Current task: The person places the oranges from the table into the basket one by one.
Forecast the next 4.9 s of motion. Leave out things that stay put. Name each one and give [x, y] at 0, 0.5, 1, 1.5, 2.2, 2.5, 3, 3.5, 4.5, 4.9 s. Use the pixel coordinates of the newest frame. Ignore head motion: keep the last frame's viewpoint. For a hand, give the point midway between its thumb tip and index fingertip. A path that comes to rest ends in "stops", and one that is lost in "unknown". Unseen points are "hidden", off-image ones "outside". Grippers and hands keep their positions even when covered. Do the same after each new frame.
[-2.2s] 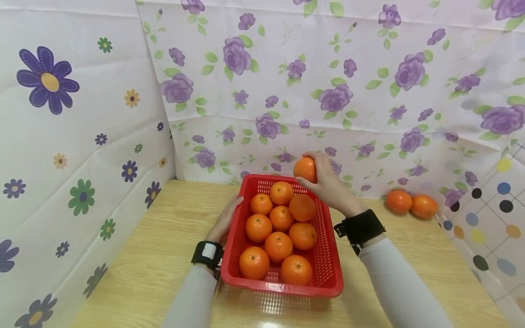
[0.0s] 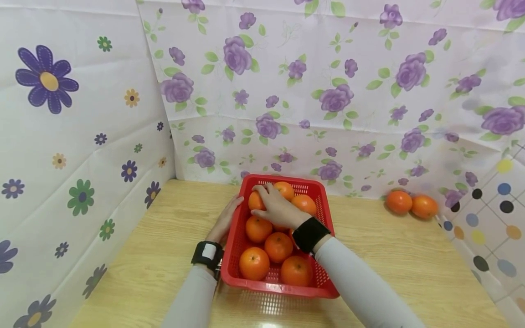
right hand: [250, 198] [251, 197] [255, 198] [262, 189] [296, 167] [317, 166] [339, 171] [361, 178] [383, 191] [386, 195]

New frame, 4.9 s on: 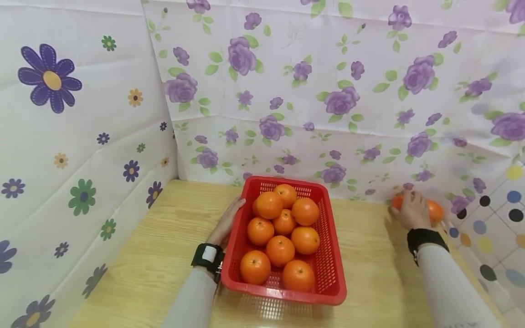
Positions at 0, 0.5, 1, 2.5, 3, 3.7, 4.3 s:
orange: [403, 204] [401, 205] [401, 206] [397, 198] [389, 190] [378, 188] [368, 185]
right hand: [390, 199] [389, 202] [387, 203] [384, 193] [377, 184] [365, 180] [355, 178]

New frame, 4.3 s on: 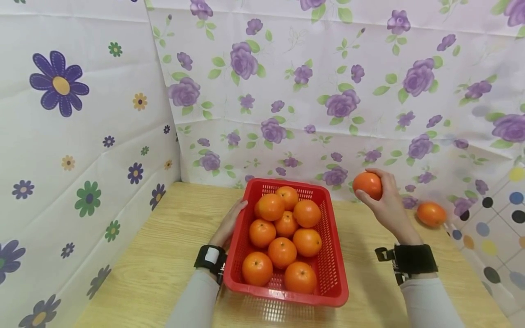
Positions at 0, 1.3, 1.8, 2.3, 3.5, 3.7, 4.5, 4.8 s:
orange: [367, 186] [321, 190] [295, 203] [279, 214] [262, 242] stops
right hand: [356, 180] [308, 190] [282, 204] [267, 216] [251, 243] [251, 242] [257, 227] [274, 209]

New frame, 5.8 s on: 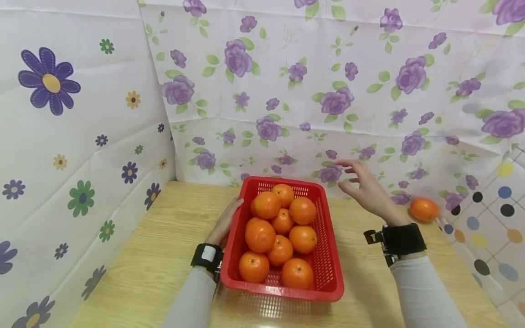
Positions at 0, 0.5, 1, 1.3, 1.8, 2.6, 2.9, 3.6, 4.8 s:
orange: [424, 210] [424, 210] [424, 210] [424, 210] [421, 208] [418, 206] [418, 207] [417, 208] [404, 196]
right hand: [332, 173] [348, 176] [374, 184] [386, 188] [400, 195] [408, 204] [407, 207] [406, 207] [391, 190]

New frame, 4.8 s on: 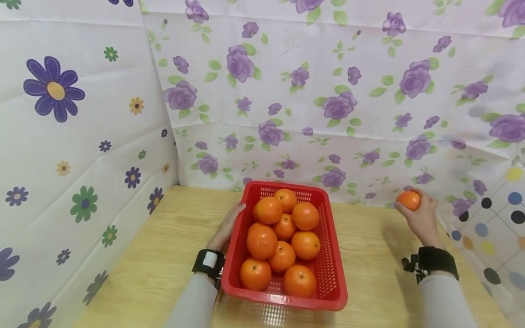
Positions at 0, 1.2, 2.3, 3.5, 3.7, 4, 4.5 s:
orange: [409, 201] [373, 189] [314, 204] [286, 232] stops
right hand: [396, 195] [362, 181] [301, 201] [277, 235] stops

